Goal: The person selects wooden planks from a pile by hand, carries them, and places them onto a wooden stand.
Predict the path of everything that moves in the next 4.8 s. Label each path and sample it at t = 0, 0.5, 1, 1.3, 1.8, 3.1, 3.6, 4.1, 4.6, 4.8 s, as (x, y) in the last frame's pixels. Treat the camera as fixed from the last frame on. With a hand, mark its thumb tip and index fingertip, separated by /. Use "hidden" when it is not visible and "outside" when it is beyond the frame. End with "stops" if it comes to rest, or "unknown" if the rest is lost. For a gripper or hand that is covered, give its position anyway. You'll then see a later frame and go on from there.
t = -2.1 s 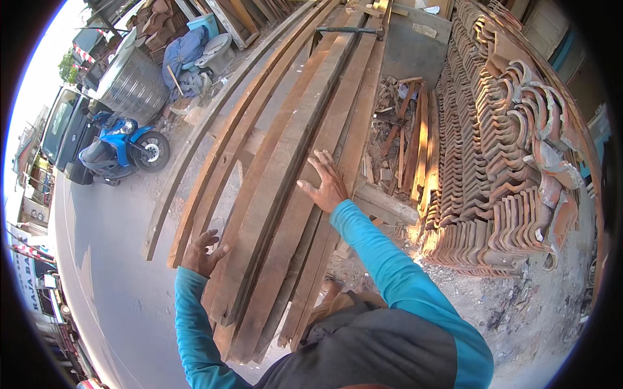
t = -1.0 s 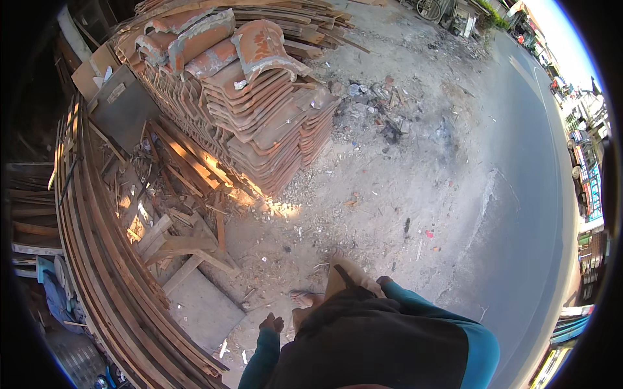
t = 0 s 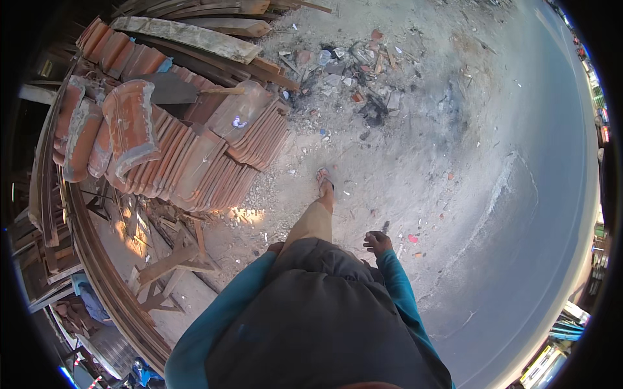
narrow brown wooden batten: (302, 4) (302, 4) (302, 4) (302, 4) (302, 4) outside outside outside stops
left hand: (287, 247)/(284, 246) (308, 109)/(305, 112) (341, 105)/(336, 113) (345, 69)/(346, 76) (341, 28)/(335, 32) outside outside outside outside outside
right hand: (370, 234)/(370, 235) (407, 215)/(410, 214) (435, 87)/(435, 95) (432, 39)/(432, 44) (449, 36)/(451, 44) outside outside outside outside outside

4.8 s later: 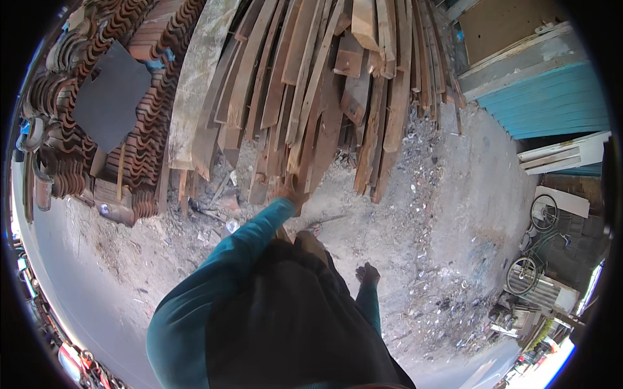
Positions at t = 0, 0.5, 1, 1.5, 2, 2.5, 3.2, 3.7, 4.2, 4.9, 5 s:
long reddish-brown wooden plank: (310, 136) (313, 126) (292, 90) (315, 71) (319, 72) (303, 66) (335, 57) (349, 74) (317, 66) (282, 80) (279, 82)
left hand: (305, 194)/(288, 176) (311, 210)/(295, 202) (281, 218)/(273, 209) (275, 218)/(297, 213) (303, 219)/(313, 217) (287, 218)/(304, 216) (266, 225)/(313, 226) (269, 219)/(314, 223) (304, 217)/(310, 217) (248, 197)/(271, 205) (250, 197)/(274, 207)
right hand: (367, 262)/(364, 264) (316, 196)/(322, 190) (334, 180)/(334, 179) (350, 193)/(348, 193) (310, 172)/(304, 171) (294, 170)/(294, 164) (319, 144)/(291, 141) (308, 142)/(284, 149) (288, 173)/(319, 154) (291, 189)/(299, 188) (293, 191)/(299, 191)

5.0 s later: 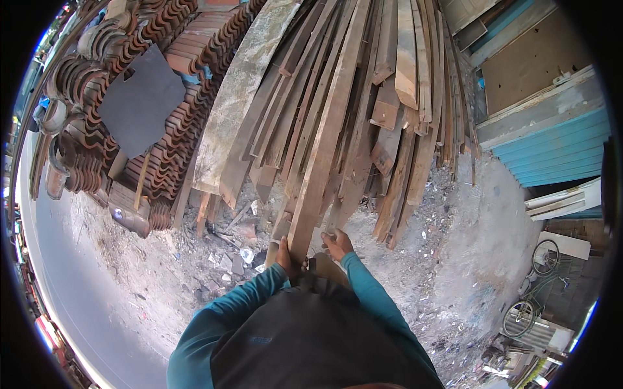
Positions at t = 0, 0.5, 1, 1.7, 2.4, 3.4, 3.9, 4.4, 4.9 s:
long reddish-brown wooden plank: (328, 131) (330, 119) (325, 110) (335, 110) (338, 108) (344, 142) (345, 147) (355, 134) (359, 111)
left hand: (281, 235)/(303, 247) (276, 233)/(296, 240) (275, 230)/(285, 234) (291, 231)/(289, 232) (309, 235)/(302, 240) (313, 235)/(322, 241) (303, 231)/(298, 232) (277, 163)/(262, 157) (250, 155)/(240, 156)
right hand: (323, 235)/(328, 234) (370, 288)/(369, 291) (347, 295)/(357, 295) (357, 287)/(362, 286) (354, 257)/(356, 256) (321, 244)/(333, 235) (317, 245)/(325, 240) (323, 250)/(334, 248) (320, 254)/(330, 254)

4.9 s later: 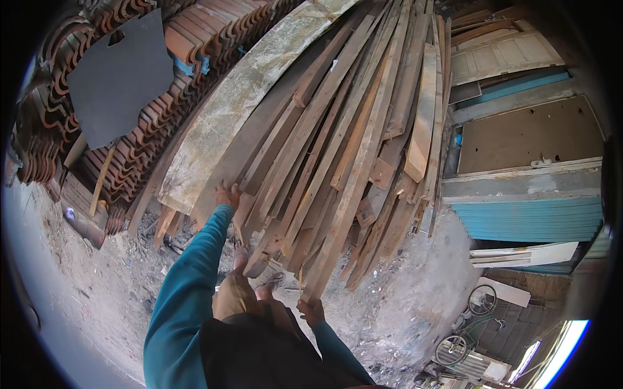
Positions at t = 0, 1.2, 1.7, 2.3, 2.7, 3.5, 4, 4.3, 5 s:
long reddish-brown wooden plank: (362, 165) (371, 162) (364, 166) (363, 176) (357, 169) (365, 164) (358, 159) (337, 167) (293, 152)
wide grey-brown wooden plank: (243, 146) (266, 126) (260, 127) (261, 124) (264, 138) (264, 138) (264, 138) hidden hidden
pale brown wooden beam: (297, 141) (297, 141) (297, 141) (297, 141) (304, 126) (316, 129) (312, 143) (312, 143) hidden
left hand: (236, 185)/(223, 180) (244, 179)/(240, 180) (238, 172)/(227, 176) (236, 172)/(227, 174) (276, 202)/(263, 191) (262, 217)/(251, 194) (315, 291)/(295, 270) (292, 277)/(289, 265) (251, 270)/(231, 241)
right hand: (299, 301)/(305, 299) (298, 309)/(301, 313) (296, 309)/(300, 311) (297, 312)/(303, 313) (291, 301)/(297, 306) (295, 304)/(308, 302) (273, 304)/(283, 291) (264, 309)/(283, 296) (289, 327)/(299, 318)

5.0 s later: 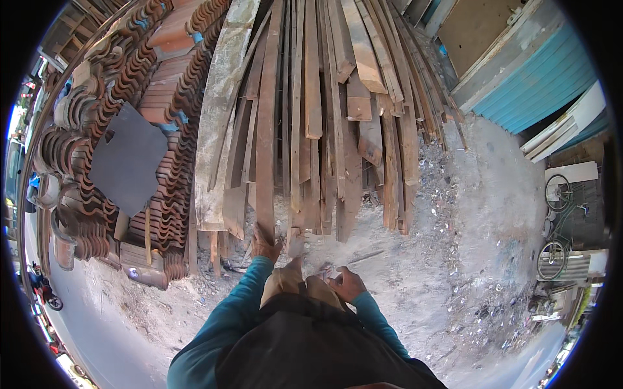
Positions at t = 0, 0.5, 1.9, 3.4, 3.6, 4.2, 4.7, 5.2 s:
long reddish-brown wooden plank: (266, 131) (250, 133) (260, 103) (247, 136) (242, 139) (246, 125) (253, 119) (274, 114)
left hand: (280, 242)/(252, 223) (252, 242)/(232, 224) (285, 304)/(276, 302) (256, 240)/(241, 230) (247, 238)/(239, 225) (247, 238)/(240, 227) (264, 239)/(248, 231) (277, 237)/(257, 229)
right hand: (328, 281)/(340, 272) (336, 264)/(348, 256) (383, 98)/(398, 93) (364, 248)/(370, 249) (362, 249)/(366, 252) (359, 245)/(364, 248) (365, 249)/(370, 252) (370, 254)/(373, 256)

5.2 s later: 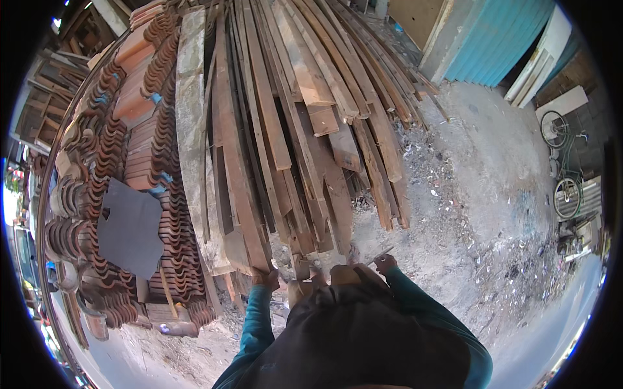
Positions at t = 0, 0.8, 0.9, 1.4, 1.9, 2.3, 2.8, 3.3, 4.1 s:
long reddish-brown wooden plank: (236, 160) (273, 144) (272, 146) (281, 142) (283, 163) (280, 161) (274, 153) (265, 147) (275, 145)
left hand: (276, 271)/(258, 270) (331, 248)/(311, 248) (330, 248)/(310, 249) (342, 238)/(321, 239) (335, 250)/(313, 255) (340, 258)/(307, 258) (338, 255)/(318, 256) (326, 259)/(303, 267) (340, 261)/(313, 254)
right hand: (372, 258)/(377, 258) (387, 246)/(392, 244) (389, 246)/(394, 244) (393, 253)/(396, 251) (380, 241)/(382, 237) (352, 158)/(352, 158) (302, 212)/(309, 208) (296, 202)/(288, 209) (307, 193)/(297, 211)

